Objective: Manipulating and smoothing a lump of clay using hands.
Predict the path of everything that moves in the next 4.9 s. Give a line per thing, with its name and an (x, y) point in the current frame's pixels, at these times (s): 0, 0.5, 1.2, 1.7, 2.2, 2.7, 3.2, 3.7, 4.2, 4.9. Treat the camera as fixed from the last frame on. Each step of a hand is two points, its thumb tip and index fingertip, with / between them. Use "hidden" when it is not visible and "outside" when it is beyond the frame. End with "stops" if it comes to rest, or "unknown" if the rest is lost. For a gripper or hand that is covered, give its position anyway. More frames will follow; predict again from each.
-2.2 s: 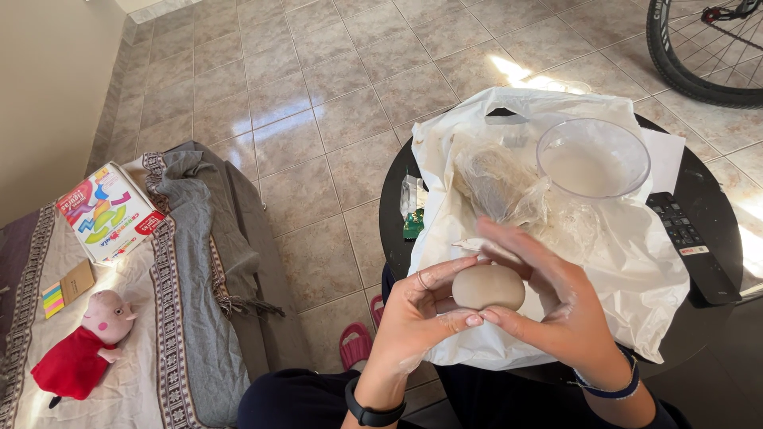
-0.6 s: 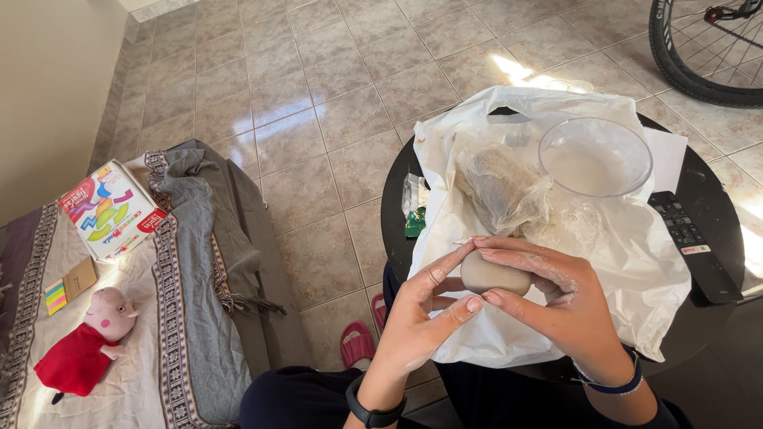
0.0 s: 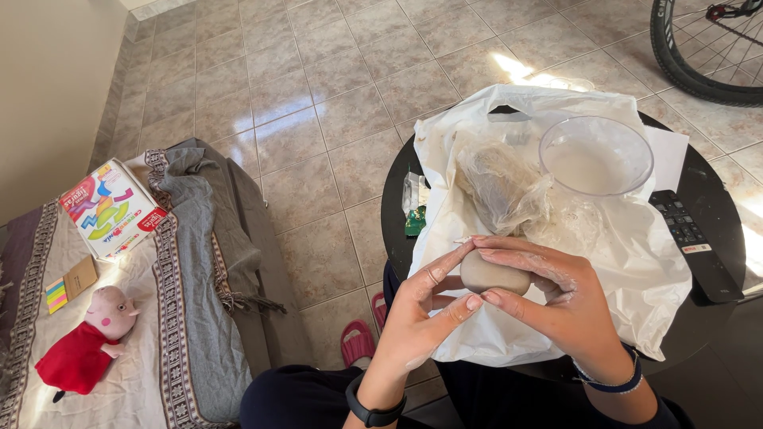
smooth gray clay ball: (496, 273) (490, 278) (487, 277) (494, 279) (505, 294) (503, 290) (501, 299) (496, 289) (507, 288) (532, 287)
left hand: (481, 300)/(473, 242) (466, 274)/(473, 241) (476, 284)/(481, 250) (477, 287)/(482, 253) (502, 328)/(497, 268) (490, 319)/(479, 247) (485, 313)/(476, 281) (500, 305)/(471, 249) (488, 307)/(483, 251) (483, 290)/(465, 243)
right hand: (493, 301)/(485, 255) (492, 300)/(482, 271) (493, 302)/(489, 292) (497, 295)/(510, 226) (522, 280)/(576, 190) (495, 328)/(484, 271) (494, 328)/(484, 285) (486, 316)/(481, 264) (496, 315)/(501, 259) (553, 313)/(533, 247)

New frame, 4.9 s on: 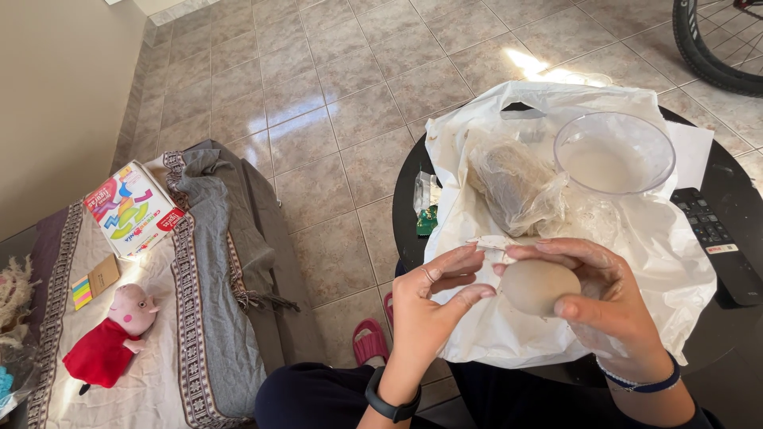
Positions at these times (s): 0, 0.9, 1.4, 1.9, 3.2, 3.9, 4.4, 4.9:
smooth gray clay ball: (539, 287) (515, 282) (510, 289) (501, 281) (505, 293) (484, 277) (500, 277) (507, 275)
left hand: (490, 290)/(472, 243) (497, 301)/(494, 254) (500, 312)/(499, 260) (489, 306)/(446, 217) (495, 301)/(500, 263) (480, 284)/(477, 250) (456, 267)/(487, 248) (516, 313)/(498, 246)
right hand: (560, 314)/(540, 247) (513, 313)/(525, 246) (516, 323)/(539, 224) (503, 318)/(495, 260) (510, 308)/(555, 204) (534, 306)/(529, 250) (494, 306)/(495, 261) (508, 291)/(512, 256)

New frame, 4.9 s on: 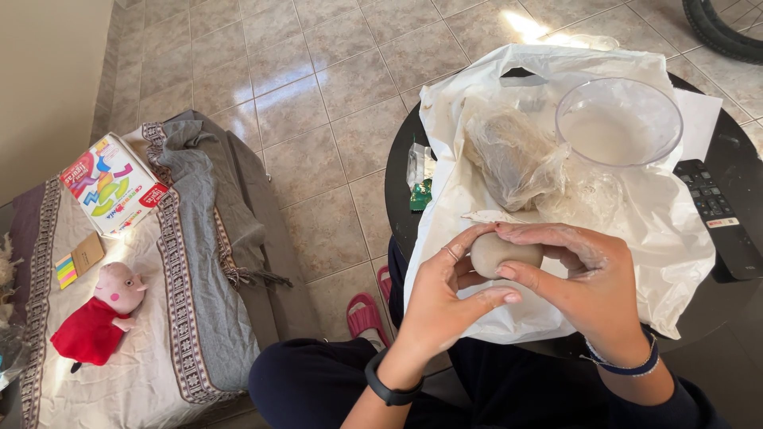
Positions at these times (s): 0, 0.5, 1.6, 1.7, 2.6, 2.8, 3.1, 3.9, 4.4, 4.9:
smooth gray clay ball: (507, 255) (506, 284) (509, 256) (510, 255) (512, 268) (514, 272) (523, 283) (492, 269) (490, 263) (491, 271)
left hand: (515, 295)/(498, 225) (506, 312)/(505, 260) (499, 299)/(469, 207) (479, 267)/(485, 216) (515, 295)/(507, 236) (527, 302)/(512, 238) (536, 317)/(524, 251) (490, 280)/(478, 247) (498, 284)/(489, 262) (493, 276)/(482, 226)
right hand: (507, 273)/(512, 236) (511, 304)/(539, 179) (510, 282)/(500, 235) (510, 282)/(505, 236) (513, 265)/(510, 231) (521, 260)/(520, 226) (539, 249)/(534, 225) (491, 305)/(480, 247) (523, 260)/(490, 220) (506, 269)/(486, 235)

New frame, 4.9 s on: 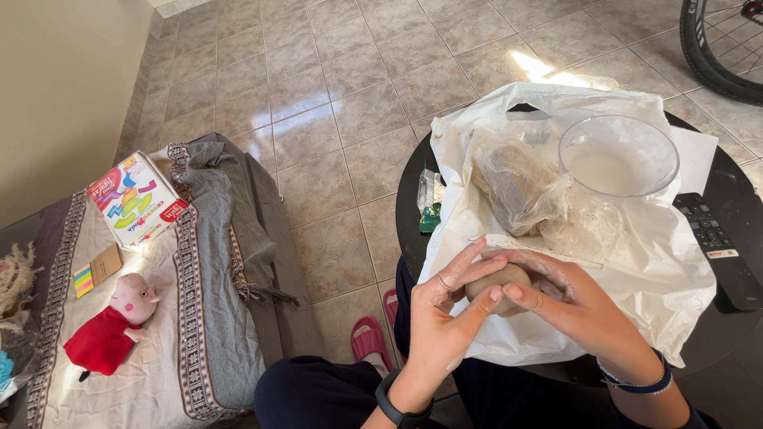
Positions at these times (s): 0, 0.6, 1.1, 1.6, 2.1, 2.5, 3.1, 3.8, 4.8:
smooth gray clay ball: (498, 290) (495, 281) (504, 277) (507, 283) (504, 284) (497, 278) (495, 286) (497, 274) (501, 273)
left hand: (501, 293)/(491, 246) (486, 278)/(486, 246) (492, 281)/(498, 249) (502, 294)/(505, 256) (504, 302)/(505, 257) (510, 312)/(493, 269) (493, 288)/(462, 234) (493, 283)/(487, 238) (481, 285)/(464, 221)
right hand: (513, 288)/(494, 255) (502, 311)/(496, 269) (514, 303)/(516, 293) (512, 309)/(549, 229) (521, 318)/(557, 270) (558, 282)/(521, 224) (511, 300)/(492, 258) (499, 305)/(495, 267) (491, 306)/(496, 246)

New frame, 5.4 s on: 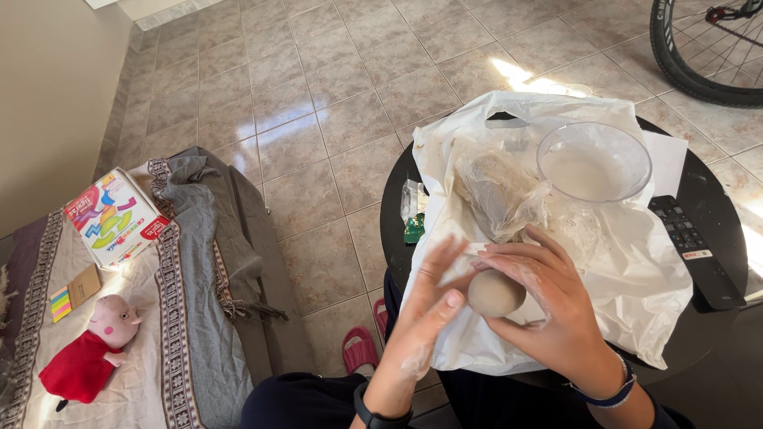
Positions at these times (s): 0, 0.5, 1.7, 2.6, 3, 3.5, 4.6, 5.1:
smooth gray clay ball: (496, 292) (500, 300) (500, 291) (485, 295) (480, 294) (489, 310) (515, 273) (487, 282)
left hand: (456, 294)/(452, 238) (466, 296)/(487, 268) (489, 307)/(486, 269) (491, 321)/(491, 271) (467, 311)/(480, 268) (486, 321)/(478, 283) (439, 288)/(419, 253) (481, 307)/(468, 261)
right hand: (484, 309)/(484, 260) (478, 324)/(494, 275) (532, 297)/(526, 282) (492, 326)/(497, 254) (497, 333)/(491, 242) (498, 335)/(485, 255) (547, 258)/(489, 252) (494, 312)/(491, 257)

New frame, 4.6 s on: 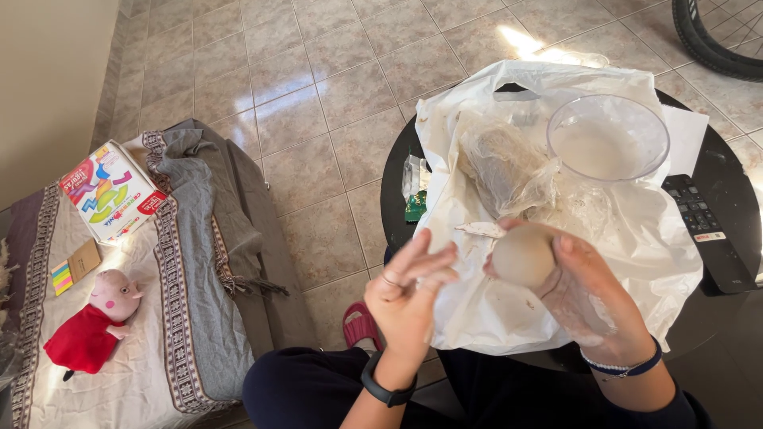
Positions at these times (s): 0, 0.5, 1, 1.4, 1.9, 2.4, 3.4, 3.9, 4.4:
smooth gray clay ball: (526, 256) (496, 266) (489, 262) (496, 274) (479, 271) (483, 297) (476, 280) (472, 267) (486, 275)
left hand: (444, 271)/(424, 234) (488, 291)/(475, 243) (496, 299)/(488, 278) (503, 306)/(466, 227) (476, 288)/(464, 231) (513, 335)/(416, 221) (494, 313)/(448, 224) (455, 282)/(458, 232) (480, 291)/(471, 237)
right hand: (563, 241)/(498, 233) (503, 297)/(501, 239) (515, 292)/(501, 228) (510, 304)/(514, 252) (488, 307)/(525, 222) (551, 252)/(488, 262) (513, 310)/(515, 271) (469, 299)/(474, 267) (471, 306)/(483, 277)

